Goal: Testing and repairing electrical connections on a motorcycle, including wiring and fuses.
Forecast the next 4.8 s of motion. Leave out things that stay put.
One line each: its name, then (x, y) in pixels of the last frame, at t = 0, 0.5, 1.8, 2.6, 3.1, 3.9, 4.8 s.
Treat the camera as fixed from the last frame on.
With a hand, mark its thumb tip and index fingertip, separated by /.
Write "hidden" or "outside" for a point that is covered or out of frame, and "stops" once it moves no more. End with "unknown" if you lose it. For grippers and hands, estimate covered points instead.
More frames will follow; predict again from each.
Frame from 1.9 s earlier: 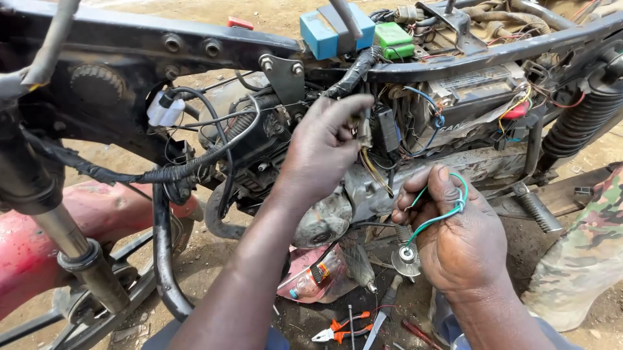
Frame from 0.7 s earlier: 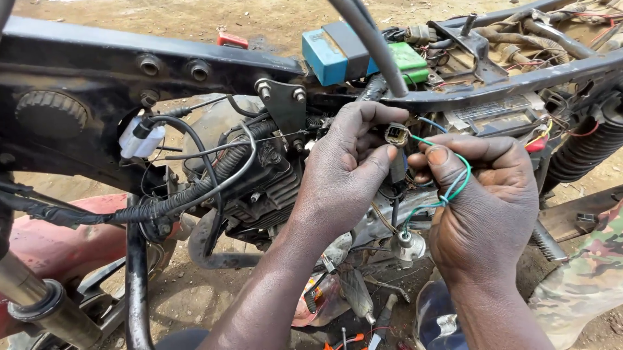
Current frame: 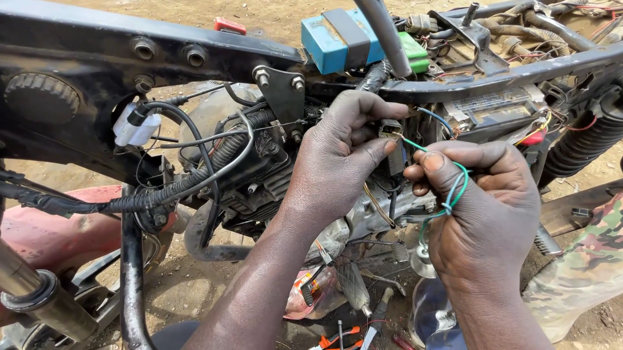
test bulb with green wires: (423, 259) (388, 241) (361, 219) (351, 246) (380, 184) (382, 165) (394, 168)
left hand: (389, 150)/(389, 112) (388, 150)/(382, 115) (379, 130)/(388, 110) (383, 129)/(389, 113) (381, 132)/(389, 115) (379, 136)/(390, 118) (388, 137)/(401, 120)
right hand: (435, 162)/(459, 157) (415, 155)/(442, 153) (401, 216)/(395, 150) (354, 220)/(353, 214) (404, 181)/(392, 168) (402, 181)/(400, 167) (466, 169)/(479, 128)

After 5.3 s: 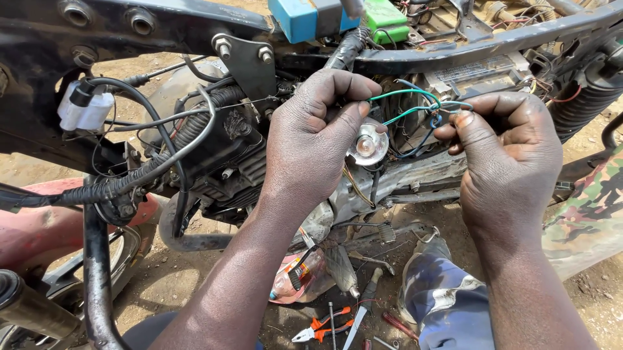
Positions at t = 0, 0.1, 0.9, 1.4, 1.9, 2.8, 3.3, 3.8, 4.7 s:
test bulb with green wires: (367, 144) (368, 144) (367, 150) (368, 154) (364, 147) (364, 149) (360, 155) (369, 144) (371, 143)
left hand: (361, 112)/(371, 93) (361, 112)/(371, 92) (362, 122)/(376, 106) (362, 125)/(374, 114) (348, 117)/(370, 93) (358, 111)/(376, 102) (354, 124)/(374, 118) (345, 121)/(361, 75) (346, 117)/(357, 72)
right hand: (462, 118)/(477, 109) (463, 115)/(477, 104) (402, 138)/(410, 85) (390, 125)/(390, 108) (405, 117)/(405, 100) (431, 115)/(415, 103) (421, 116)/(426, 105) (412, 129)/(418, 118) (406, 120)/(408, 112)

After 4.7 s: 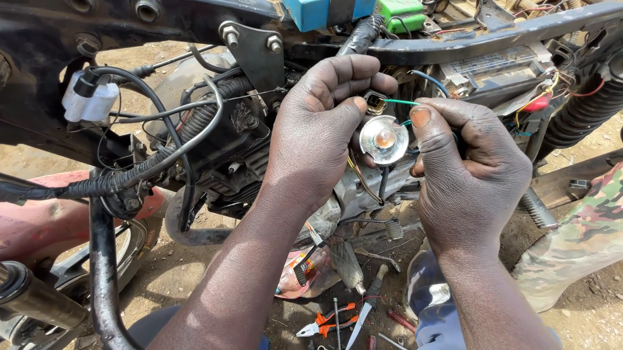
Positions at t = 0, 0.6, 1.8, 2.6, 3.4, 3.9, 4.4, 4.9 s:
test bulb with green wires: (384, 139) (385, 143) (382, 146) (381, 147) (377, 154) (381, 158) (386, 145) (385, 148)
left hand: (358, 111)/(372, 64) (373, 116)/(390, 89) (378, 108)/(385, 96) (378, 111)/(385, 96) (376, 120)/(385, 101) (377, 126)/(392, 110) (368, 120)/(378, 69) (373, 122)/(384, 76)
right hand: (422, 115)/(424, 107) (415, 119)/(420, 109) (475, 114)/(486, 102) (466, 108)/(475, 97) (434, 121)/(447, 83) (406, 129)/(406, 110) (439, 114)/(444, 105) (427, 116)/(432, 109)

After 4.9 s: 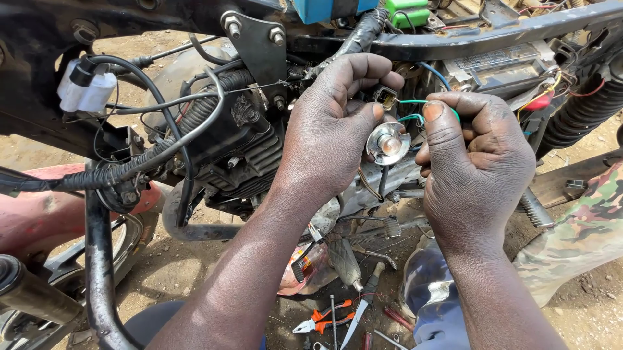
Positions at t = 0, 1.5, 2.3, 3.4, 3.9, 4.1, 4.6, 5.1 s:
test bulb with green wires: (388, 143) (388, 149) (385, 149) (383, 150) (382, 153) (383, 154) (383, 154) (393, 151)
left hand: (377, 116)/(389, 69) (385, 114)/(394, 85) (384, 109)/(390, 98) (383, 112)/(390, 99) (378, 114)/(388, 102) (386, 115)/(391, 103) (382, 117)/(388, 102) (365, 135)/(388, 83)
right hand: (432, 110)/(438, 103) (419, 111)/(421, 106) (475, 120)/(491, 90) (473, 106)/(488, 95) (398, 120)/(399, 94) (404, 114)/(421, 77) (396, 120)/(402, 87) (448, 97)/(447, 89)

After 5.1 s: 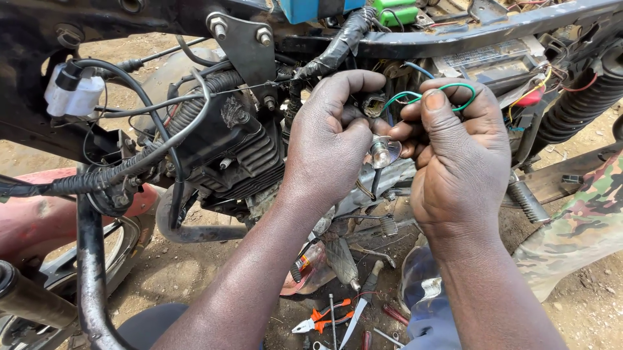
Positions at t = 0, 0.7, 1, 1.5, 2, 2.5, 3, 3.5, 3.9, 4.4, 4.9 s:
test bulb with green wires: (383, 151) (370, 154) (389, 149) (378, 157) (382, 165) (367, 155) stops
multi-pin wiring connector: (374, 104) (364, 89) (370, 92) (360, 87) (367, 91) (376, 99) (376, 100) (375, 97) (374, 98) (371, 102) hidden
left hand: (355, 135)/(377, 83) (371, 112)/(368, 66) (375, 116)/(375, 70) (373, 109)/(372, 63) (379, 114)/(376, 68) (380, 124)/(383, 78) (378, 126)/(386, 83) (384, 116)/(386, 79) (384, 118)/(386, 82) (385, 115)/(389, 91) (380, 110)/(383, 84)
right hand: (436, 96)/(434, 88) (434, 95)/(434, 90) (424, 100)/(427, 88) (447, 91)/(443, 83) (452, 88)/(448, 78) (411, 103)/(422, 89) (406, 105)/(411, 92) (413, 101)/(422, 84) (408, 106)/(416, 90) (404, 107)/(412, 93) (483, 108)/(463, 90)

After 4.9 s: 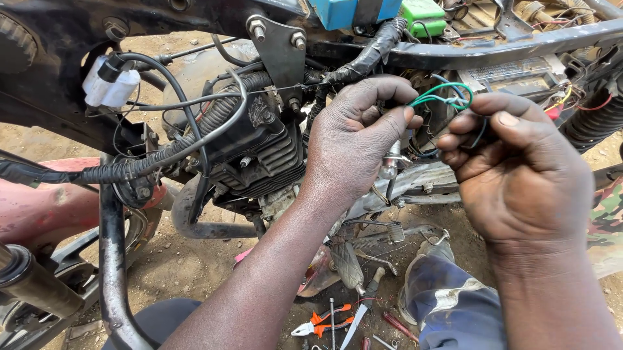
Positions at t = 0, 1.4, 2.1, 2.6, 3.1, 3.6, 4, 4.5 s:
test bulb with green wires: (392, 162) (392, 159) (393, 165) (405, 150) stops
left hand: (405, 118)/(409, 93) (405, 121)/(409, 98) (403, 126)/(412, 107) (409, 130)/(409, 93) (391, 136)/(406, 89) (395, 138)/(407, 90) (400, 126)/(407, 92) (401, 125)/(412, 113)
right hand: (508, 121)/(489, 102) (484, 117)/(499, 101) (419, 126)/(440, 95) (436, 123)/(436, 112) (428, 132)/(429, 118) (422, 130)/(424, 120) (421, 126)/(420, 118) (417, 130)/(418, 122)

